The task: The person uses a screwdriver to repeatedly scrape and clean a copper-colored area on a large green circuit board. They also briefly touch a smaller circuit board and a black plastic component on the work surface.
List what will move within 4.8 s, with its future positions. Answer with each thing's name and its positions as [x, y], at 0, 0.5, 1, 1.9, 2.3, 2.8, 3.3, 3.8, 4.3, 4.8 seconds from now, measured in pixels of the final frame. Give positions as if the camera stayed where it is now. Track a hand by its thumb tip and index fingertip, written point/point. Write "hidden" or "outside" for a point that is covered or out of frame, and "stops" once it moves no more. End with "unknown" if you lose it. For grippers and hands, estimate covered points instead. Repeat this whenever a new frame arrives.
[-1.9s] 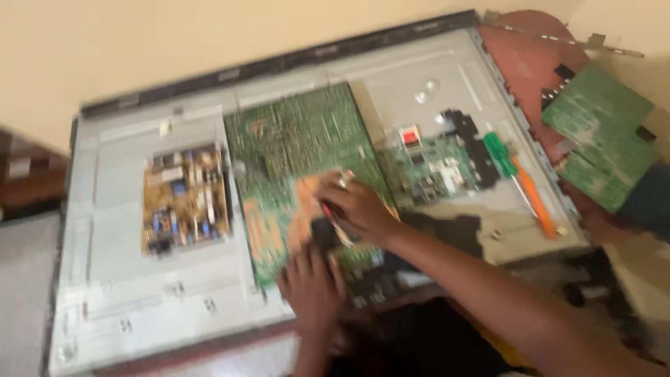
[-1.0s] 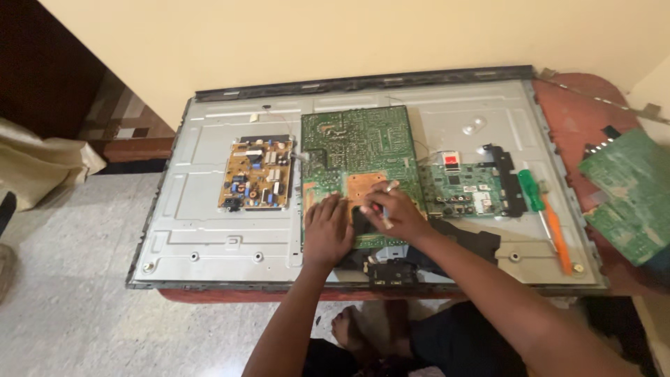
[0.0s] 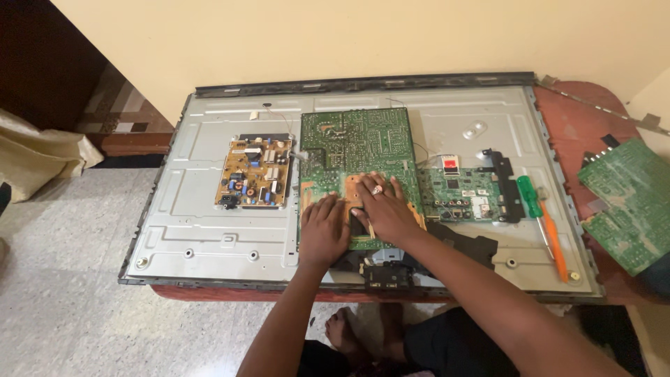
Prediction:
small red-handled screwdriver: [366, 218] [361, 219] [361, 216] [367, 207] [378, 199] [360, 204] [380, 204] [391, 209] [388, 206] [400, 209]
right hand: [354, 210]/[359, 183] [355, 212]/[357, 185] [354, 212]/[350, 184] [359, 202]/[360, 187] [369, 196]/[372, 193] [366, 207]/[366, 204] [368, 202]/[369, 198] [377, 210]/[375, 201] [377, 205]/[376, 197] [385, 208]/[387, 202]

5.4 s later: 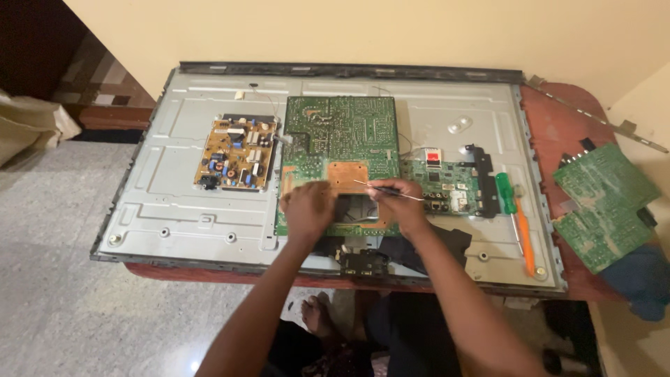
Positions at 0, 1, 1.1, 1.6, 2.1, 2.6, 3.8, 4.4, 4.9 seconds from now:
small red-handled screwdriver: [388, 191] [458, 267] [453, 267] [415, 247] [368, 173] [354, 183] [384, 187] stops
left hand: [338, 200]/[331, 186] [421, 255]/[393, 196] [418, 255]/[390, 199] [360, 239]/[353, 223] [338, 197]/[308, 173] [333, 200]/[314, 176] [334, 201]/[321, 177] [333, 202]/[334, 180] [338, 202]/[333, 174]
right hand: [371, 193]/[371, 184] [455, 284]/[457, 286] [449, 281]/[454, 285] [398, 258]/[409, 253] [352, 174]/[348, 168] [348, 185]/[345, 180] [373, 191]/[371, 186] stops

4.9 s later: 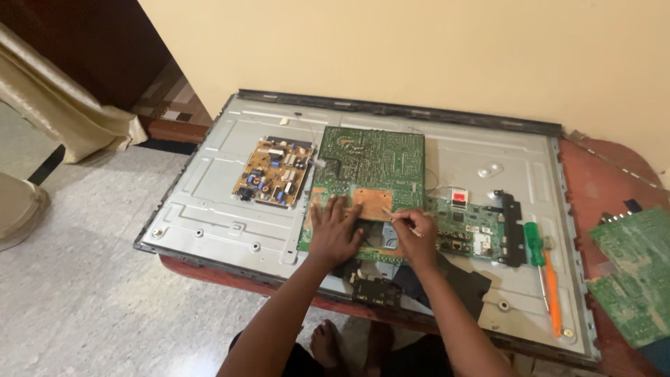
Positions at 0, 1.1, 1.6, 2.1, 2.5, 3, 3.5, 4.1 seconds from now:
small red-handled screwdriver: [404, 222] [401, 221] [403, 220] [407, 220] [412, 227] [409, 225] [413, 215] [409, 208]
right hand: [394, 220]/[392, 217] [393, 220]/[393, 215] [393, 220]/[393, 212] [401, 218]/[401, 219] [404, 221]/[405, 226] [402, 223]/[403, 227] [409, 210]/[406, 209] [401, 210]/[400, 204]

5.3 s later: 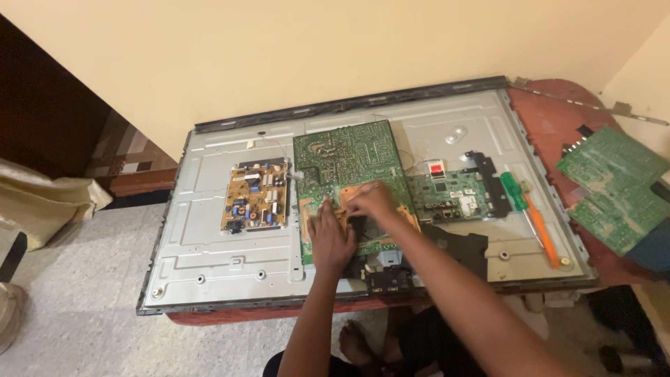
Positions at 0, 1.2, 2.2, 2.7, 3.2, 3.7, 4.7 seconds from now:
small red-handled screwdriver: [356, 199] [396, 187] [346, 169] [343, 170] [339, 170] [339, 176] [339, 187]
right hand: [350, 203]/[352, 202] [388, 185]/[390, 188] [350, 185]/[345, 175] [346, 184]/[344, 172] [342, 184]/[339, 172] [343, 190]/[341, 178] [342, 196]/[340, 182]

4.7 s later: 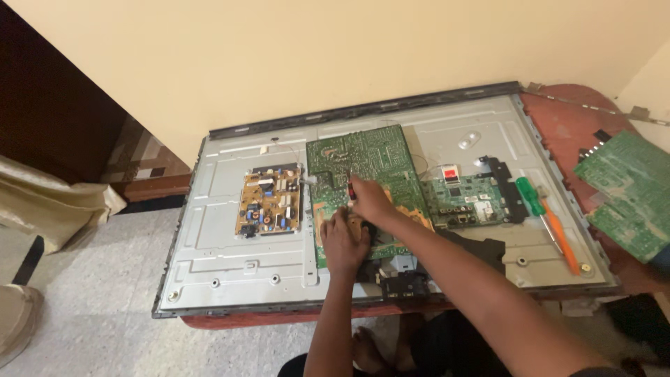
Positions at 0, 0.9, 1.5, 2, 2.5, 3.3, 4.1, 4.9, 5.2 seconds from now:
small red-handled screwdriver: [352, 191] [359, 190] [406, 199] [402, 202] [404, 199] [409, 196] [397, 195] [370, 216] [375, 220]
left hand: [365, 228]/[343, 206] [365, 229]/[344, 208] [361, 227]/[360, 209] stops
right hand: [354, 200]/[353, 186] [356, 197]/[360, 186] [393, 199]/[393, 195] [391, 201]/[392, 202] [390, 199]/[391, 199] [396, 193]/[397, 190] [387, 197]/[388, 196] [369, 210]/[368, 194] [374, 216]/[372, 208]

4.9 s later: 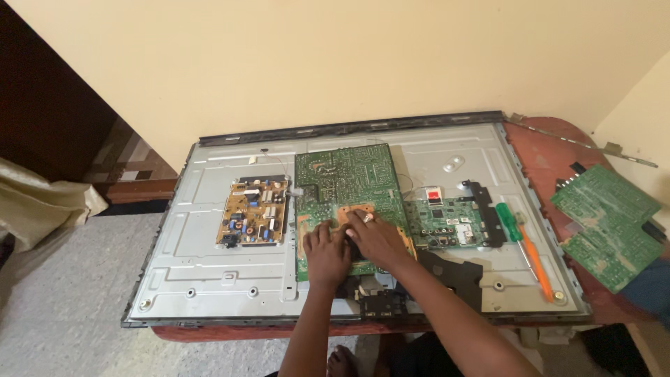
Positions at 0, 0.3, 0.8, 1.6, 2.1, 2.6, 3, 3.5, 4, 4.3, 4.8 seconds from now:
small red-handled screwdriver: [354, 235] [359, 239] [377, 217] [374, 225] [369, 225] [381, 222] [376, 222] [378, 222] [382, 217] [384, 216] [379, 221]
left hand: [346, 246]/[346, 224] [346, 246]/[345, 224] [347, 247]/[346, 225] [348, 240]/[342, 235] [340, 242]/[341, 241] [341, 246]/[338, 237] stops
right hand: [353, 228]/[353, 212] [358, 234]/[356, 226] [370, 220]/[370, 212] [375, 229]/[374, 221] [372, 223]/[372, 219] [369, 226]/[371, 222] [374, 225]/[374, 222] [375, 221]/[377, 219] stops

